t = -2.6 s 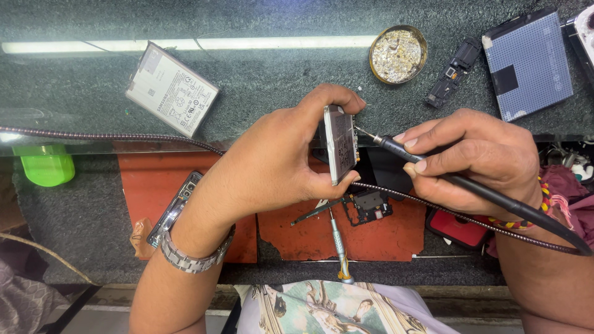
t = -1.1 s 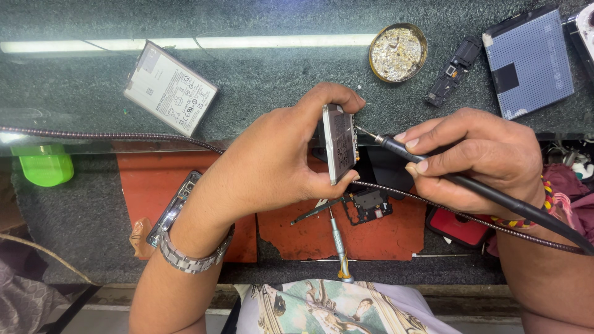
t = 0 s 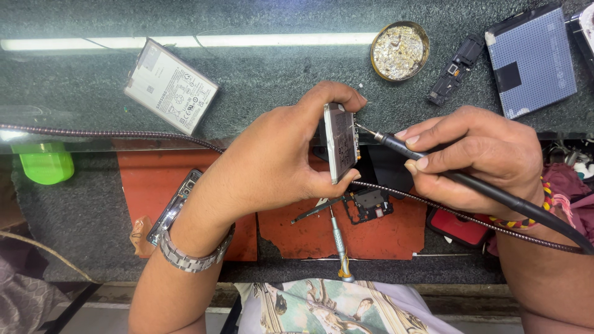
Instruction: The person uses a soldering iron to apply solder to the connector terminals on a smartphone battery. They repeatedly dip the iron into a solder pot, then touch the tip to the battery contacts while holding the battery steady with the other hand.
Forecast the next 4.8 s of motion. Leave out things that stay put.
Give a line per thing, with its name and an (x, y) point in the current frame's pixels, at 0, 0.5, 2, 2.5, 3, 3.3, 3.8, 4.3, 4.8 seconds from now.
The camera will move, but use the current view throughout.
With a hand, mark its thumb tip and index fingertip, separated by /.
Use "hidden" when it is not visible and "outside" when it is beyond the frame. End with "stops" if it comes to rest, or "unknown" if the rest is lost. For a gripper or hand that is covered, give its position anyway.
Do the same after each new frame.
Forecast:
black soldering iron: (468, 181) (468, 181) (466, 183) (465, 185) (462, 186) (456, 182) (454, 181) stops
left hand: (353, 181)/(354, 102) (352, 182)/(354, 103) (352, 182)/(355, 103) (354, 182)/(355, 103) (353, 181)/(342, 96) (351, 181)/(340, 99) (352, 183)/(345, 101) stops

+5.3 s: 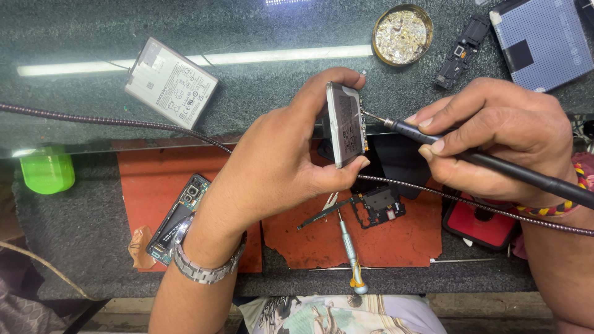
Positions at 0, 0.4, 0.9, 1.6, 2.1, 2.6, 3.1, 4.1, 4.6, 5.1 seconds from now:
black soldering iron: (475, 157) (475, 156) (487, 119) (495, 117) (486, 114) (490, 105) (487, 113) (486, 119) (483, 119) (489, 127)
round metal solder tin: (402, 35) (402, 35) (402, 35) (402, 35) (396, 33) (380, 54) stops
right hand: (426, 160)/(442, 148) (429, 162)/(442, 148) (445, 107)/(470, 103) (442, 99)/(457, 90) (425, 94)/(442, 87) (432, 95)/(450, 85) (441, 93)/(458, 86) (432, 94)/(449, 92) (431, 98)/(449, 96) (435, 102)/(451, 95)

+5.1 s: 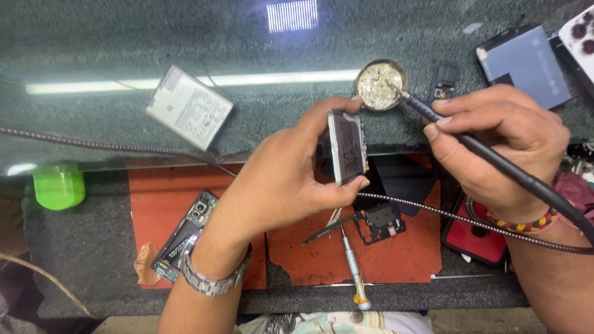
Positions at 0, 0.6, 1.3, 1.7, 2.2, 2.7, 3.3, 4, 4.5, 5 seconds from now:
black soldering iron: (483, 151) (484, 143) (483, 142) (482, 141) (479, 139) (477, 139) (477, 137) (473, 164) stops
right hand: (433, 128)/(447, 122) (436, 128)/(449, 121) (434, 129)/(445, 121) (433, 128)/(444, 120) (431, 128)/(444, 120) (432, 129)/(443, 121) (434, 134)/(445, 124) (445, 170)/(457, 162) (435, 172)/(446, 160) (434, 170)/(446, 158)

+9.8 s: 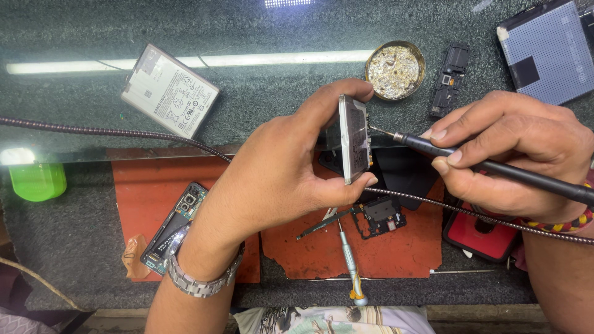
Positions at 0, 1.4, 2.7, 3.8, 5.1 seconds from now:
black soldering iron: (480, 163) (481, 163) (490, 170) (491, 167) (493, 174)
left hand: (369, 187)/(367, 87) (371, 187)/(370, 92) (370, 188)/(379, 99) (370, 186)/(380, 101) (365, 186)/(366, 90)

